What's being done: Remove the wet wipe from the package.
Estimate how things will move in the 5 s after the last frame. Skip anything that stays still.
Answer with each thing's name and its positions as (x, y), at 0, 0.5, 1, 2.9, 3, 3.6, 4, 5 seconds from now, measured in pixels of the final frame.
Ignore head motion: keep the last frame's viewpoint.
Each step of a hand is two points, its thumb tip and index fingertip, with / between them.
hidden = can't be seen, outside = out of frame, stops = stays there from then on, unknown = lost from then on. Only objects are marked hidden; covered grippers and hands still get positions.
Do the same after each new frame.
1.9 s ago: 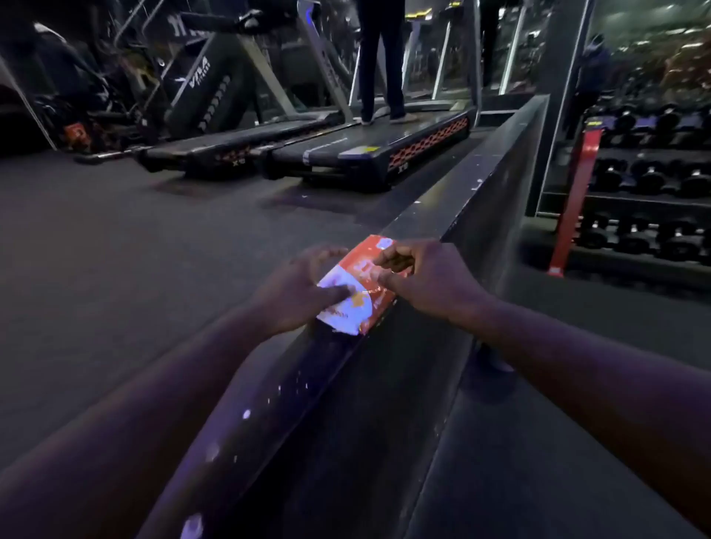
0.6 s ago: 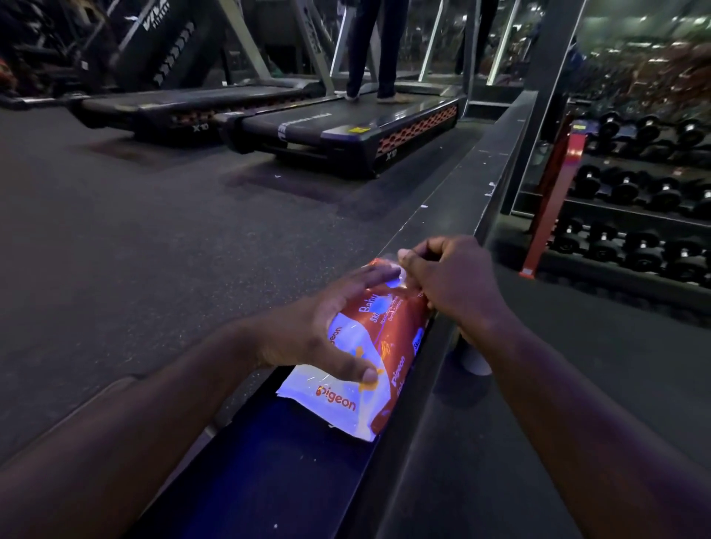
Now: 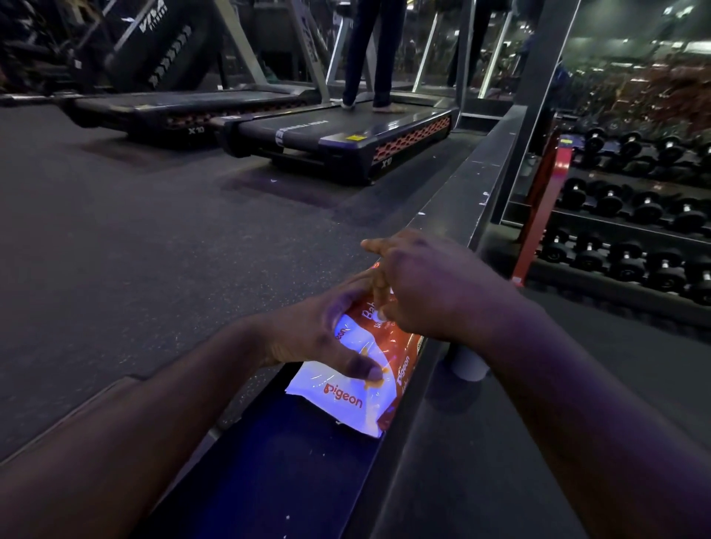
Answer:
orange and white wet wipe package: (361, 356) (358, 355) (361, 349) (310, 296) (310, 296) (310, 296) hidden hidden
white wet wipe: hidden hidden (403, 278) (596, 351) (670, 385) outside outside outside
left hand: (375, 373)/(404, 300) (375, 371)/(398, 300) (376, 371)/(400, 299) (607, 384)/(535, 288) (704, 452)/(645, 331) outside outside outside
right hand: (376, 296)/(372, 285) (380, 294)/(381, 296) (381, 288)/(379, 288) (596, 334)/(600, 319) (649, 405)/(640, 384) outside outside outside

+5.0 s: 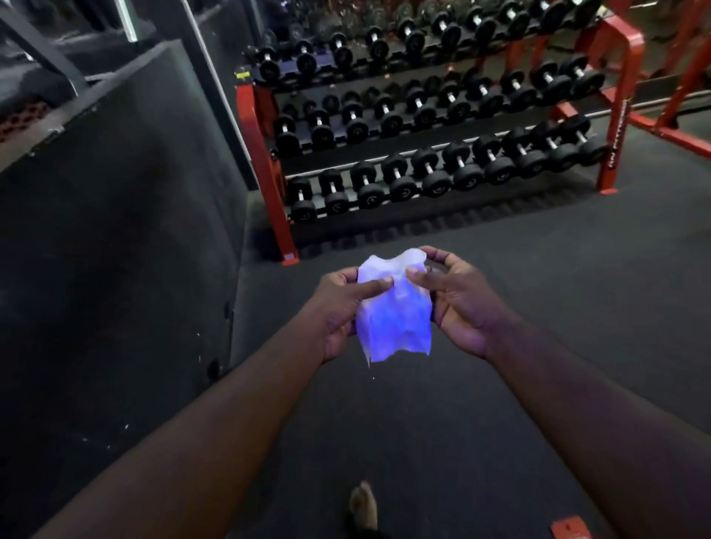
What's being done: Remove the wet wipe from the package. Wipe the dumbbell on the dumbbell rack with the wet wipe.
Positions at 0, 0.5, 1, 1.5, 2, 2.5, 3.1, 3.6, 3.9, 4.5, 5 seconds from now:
white wet wipe: (393, 306) (387, 182) (400, 121) (348, 97) (327, 79) (314, 63) (286, 49) (271, 43) (265, 57) (270, 59) (272, 57)
left hand: (390, 284)/(387, 278) (381, 168)/(386, 166) (379, 98)/(382, 107) (345, 89)/(340, 91) (319, 68)/(319, 76) (297, 61)/(297, 65) (268, 62)/(262, 61) (268, 71)/(261, 61) (270, 77)/(262, 63) (270, 76)/(262, 64) (254, 44)/(263, 58)
right hand: (409, 276)/(414, 256) (393, 163)/(385, 175) (402, 110)/(397, 109) (348, 89)/(342, 90) (320, 70)/(321, 75) (310, 59)/(311, 60) (281, 48)/(283, 50) (268, 45)/(270, 46) (268, 55)/(263, 54) (272, 60)/(270, 55) (271, 57)/(270, 56)

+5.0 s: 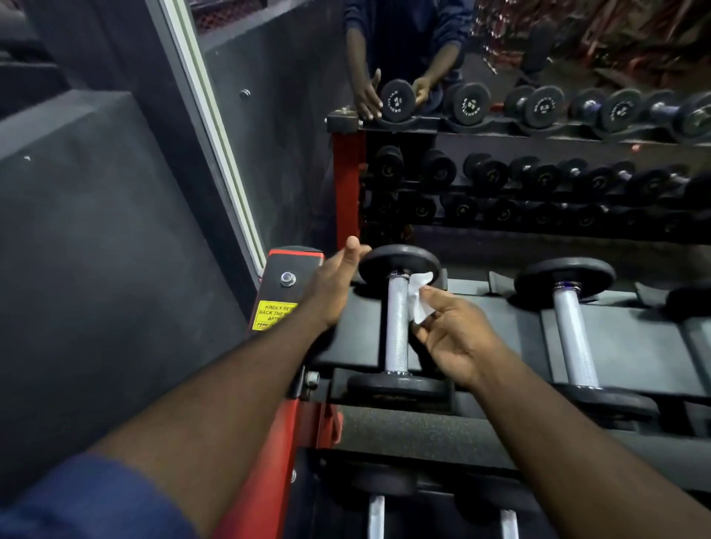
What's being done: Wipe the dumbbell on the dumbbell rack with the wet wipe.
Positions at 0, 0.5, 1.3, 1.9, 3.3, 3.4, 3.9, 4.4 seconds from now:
white wet wipe: (420, 297) (387, 305) (402, 321) (394, 286) (409, 330) (403, 296) (400, 327) (417, 340)
left hand: (359, 238)/(374, 262) (370, 245)/(367, 264) (369, 244)/(370, 266) (371, 244)/(368, 264) (371, 245)/(364, 272) (369, 244)/(362, 276) stops
right hand: (416, 294)/(411, 288) (405, 279)/(387, 285) (386, 353)/(361, 340) (385, 317)/(373, 300) (389, 323)/(409, 341) (390, 289)/(403, 308) (388, 356)/(398, 351) (409, 349)/(440, 369)

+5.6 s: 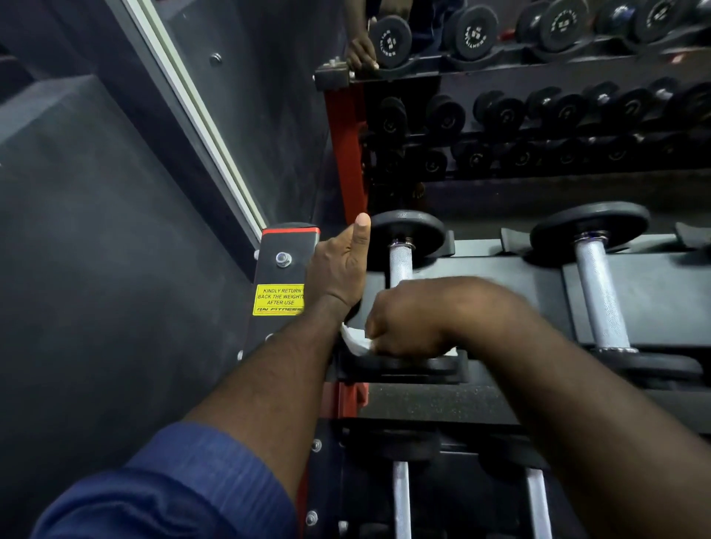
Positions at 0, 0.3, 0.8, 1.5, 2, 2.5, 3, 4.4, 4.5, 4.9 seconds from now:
white wet wipe: (361, 340) (414, 335) (412, 333) (377, 304) (381, 260) (389, 267) (389, 318) (615, 233) (622, 238) (609, 236)
left hand: (360, 215)/(369, 251) (360, 214)/(372, 248) (361, 214)/(374, 252) (366, 217)/(360, 254) (363, 216)/(366, 243) (364, 216)/(367, 245) (373, 215)/(375, 253) (561, 193)/(549, 236) (569, 191)/(537, 231) (564, 192)/(548, 233)
right hand: (377, 341)/(391, 351) (432, 334)/(447, 346) (428, 351)/(430, 359) (396, 321)/(373, 326) (397, 275)/(381, 267) (394, 282)/(383, 268) (404, 331)/(396, 326) (624, 254)/(607, 236) (629, 257)/(618, 246) (618, 251)/(613, 231)

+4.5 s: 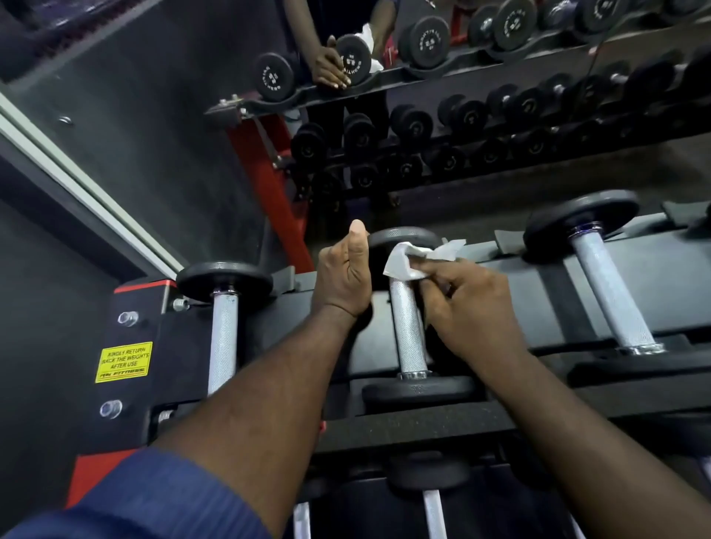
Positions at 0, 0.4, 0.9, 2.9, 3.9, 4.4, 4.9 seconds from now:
white wet wipe: (416, 259) (401, 260) (382, 310) (403, 335) (409, 319) (423, 337) (403, 345)
left hand: (356, 222)/(367, 256) (355, 223)/(372, 258) (353, 222)/(366, 258) (355, 222)/(364, 259) (366, 245)/(371, 268) stops
right hand: (425, 277)/(413, 268) (411, 273)/(405, 254) (396, 290)/(386, 283) (439, 348)/(408, 354) (424, 335)/(409, 340) (419, 344)/(423, 339) (400, 371)/(412, 363)

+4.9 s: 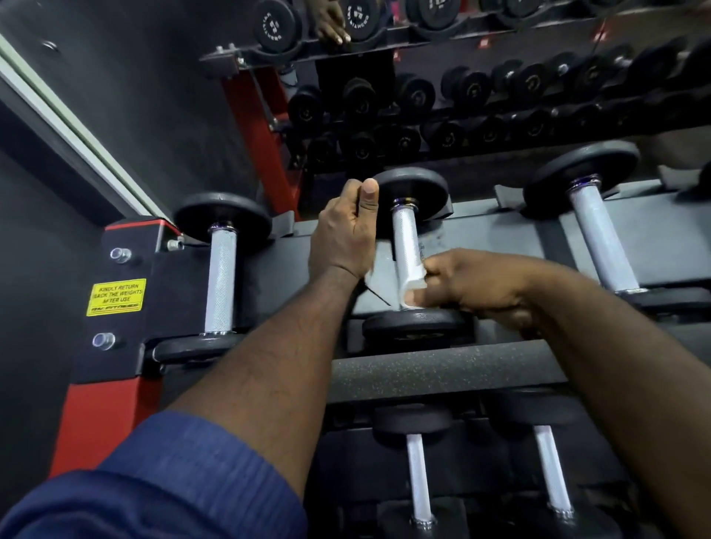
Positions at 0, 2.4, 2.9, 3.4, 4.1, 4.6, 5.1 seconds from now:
white wet wipe: (402, 283) hidden hidden (378, 263) (389, 257) (429, 251) (398, 257)

